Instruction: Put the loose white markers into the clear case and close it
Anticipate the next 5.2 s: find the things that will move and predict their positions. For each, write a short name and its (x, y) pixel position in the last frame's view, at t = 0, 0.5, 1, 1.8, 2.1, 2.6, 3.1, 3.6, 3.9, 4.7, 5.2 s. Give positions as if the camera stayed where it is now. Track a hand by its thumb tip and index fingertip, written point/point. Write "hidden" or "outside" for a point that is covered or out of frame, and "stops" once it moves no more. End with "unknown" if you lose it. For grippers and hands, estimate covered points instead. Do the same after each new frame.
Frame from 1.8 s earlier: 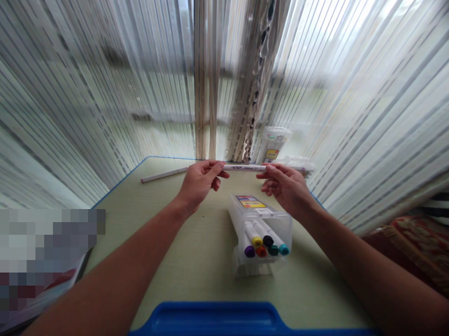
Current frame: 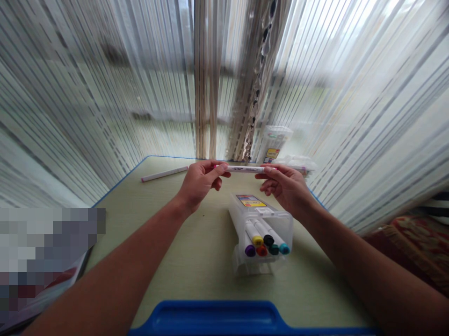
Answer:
white marker with bright pink ends: (246, 169) (245, 168) (246, 169) (245, 175) (250, 180) (251, 181) (250, 181) (243, 178) (246, 174) (248, 179) (251, 177)
left hand: (230, 167)/(229, 169) (225, 164)/(229, 165) (224, 165)/(228, 167) (242, 178)/(237, 173) (249, 186)/(246, 179) (251, 187)/(249, 181) (251, 187)/(248, 182) (238, 181)/(235, 178) (233, 181)/(232, 177) (233, 186)/(233, 183) (234, 186)/(234, 184)
right hand: (264, 168)/(261, 169) (268, 166)/(263, 167) (269, 166)/(263, 168) (254, 180)/(250, 176) (254, 182)/(250, 177) (255, 182)/(250, 177) (254, 183)/(250, 176) (257, 180)/(256, 176) (264, 172)/(266, 170) (257, 183)/(259, 175) (258, 180)/(261, 173)

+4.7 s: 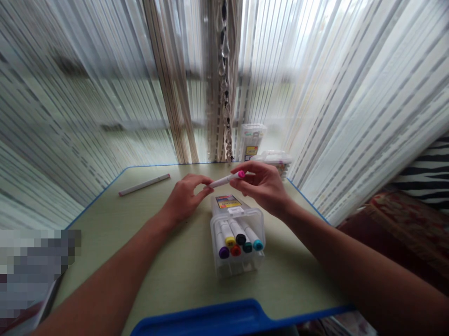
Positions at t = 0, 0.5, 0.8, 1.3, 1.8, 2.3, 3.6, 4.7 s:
white marker with bright pink ends: (225, 180) (228, 178) (227, 178) (224, 178) (222, 179) (219, 172) stops
left hand: (213, 189)/(214, 186) (214, 189)/(214, 186) (213, 189)/(214, 186) (216, 183)/(214, 180) (215, 183)/(214, 179) (208, 174)/(208, 173) (202, 173)/(203, 169) (194, 166)/(195, 169)
right hand: (230, 184)/(232, 176) (231, 181)/(235, 174) (231, 181)/(235, 174) (241, 175)/(241, 174) (239, 177)/(240, 176) (236, 172)/(237, 170) stops

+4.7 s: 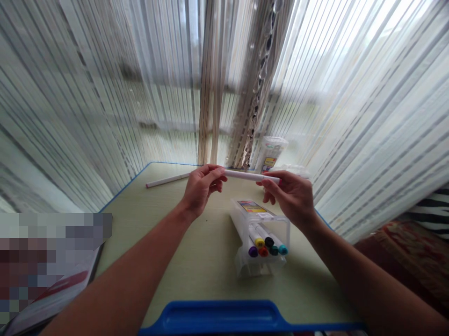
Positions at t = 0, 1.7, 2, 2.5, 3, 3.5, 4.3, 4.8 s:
white marker with bright pink ends: (248, 175) (360, 275) (323, 266) (281, 245) (274, 238) (272, 234) (269, 230) (270, 231)
left hand: (226, 170)/(224, 172) (247, 193)/(253, 192) (249, 197)/(256, 196) (249, 198)/(255, 198) (250, 198)/(255, 198) (250, 199)/(256, 199) (250, 199)/(254, 199) (243, 194)/(248, 196)
right hand: (263, 182)/(262, 177) (424, 317)/(414, 297) (357, 303)/(357, 283) (298, 264)/(292, 250) (284, 258)/(277, 235) (280, 253)/(272, 232) (280, 255)/(274, 234) (282, 169)/(277, 176)

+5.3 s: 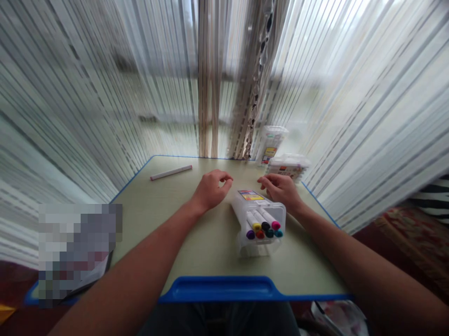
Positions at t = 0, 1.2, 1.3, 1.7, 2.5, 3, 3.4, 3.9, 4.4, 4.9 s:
white marker with pale pink ends: (172, 173) (172, 173) (172, 173) (172, 174) (187, 175) (219, 167) (235, 168) (243, 167) stops
left hand: (230, 181)/(232, 183) (222, 179)/(224, 180) (215, 176)/(216, 176) (189, 173)/(187, 168) (187, 175)/(192, 170) (219, 168)/(224, 160) (234, 174)/(237, 167) (232, 171)/(233, 169) (239, 175)/(235, 171) (229, 166)/(233, 167)
right hand: (259, 179)/(260, 188) (259, 180)/(260, 188) (259, 180)/(260, 188) (260, 180)/(261, 188) (258, 180)/(260, 188) (258, 180)/(260, 189) (252, 165)/(249, 164) (265, 163)/(264, 165) (256, 174)/(256, 171) (262, 168)/(257, 169)

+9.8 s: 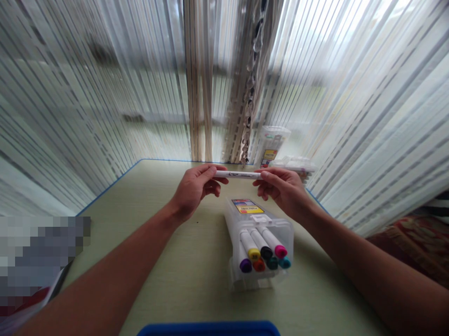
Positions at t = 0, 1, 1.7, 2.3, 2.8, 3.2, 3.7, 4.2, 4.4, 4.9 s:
left hand: (219, 169)/(227, 172) (219, 169)/(227, 172) (218, 169)/(226, 172) (222, 172)/(228, 174) (227, 177)/(228, 175) stops

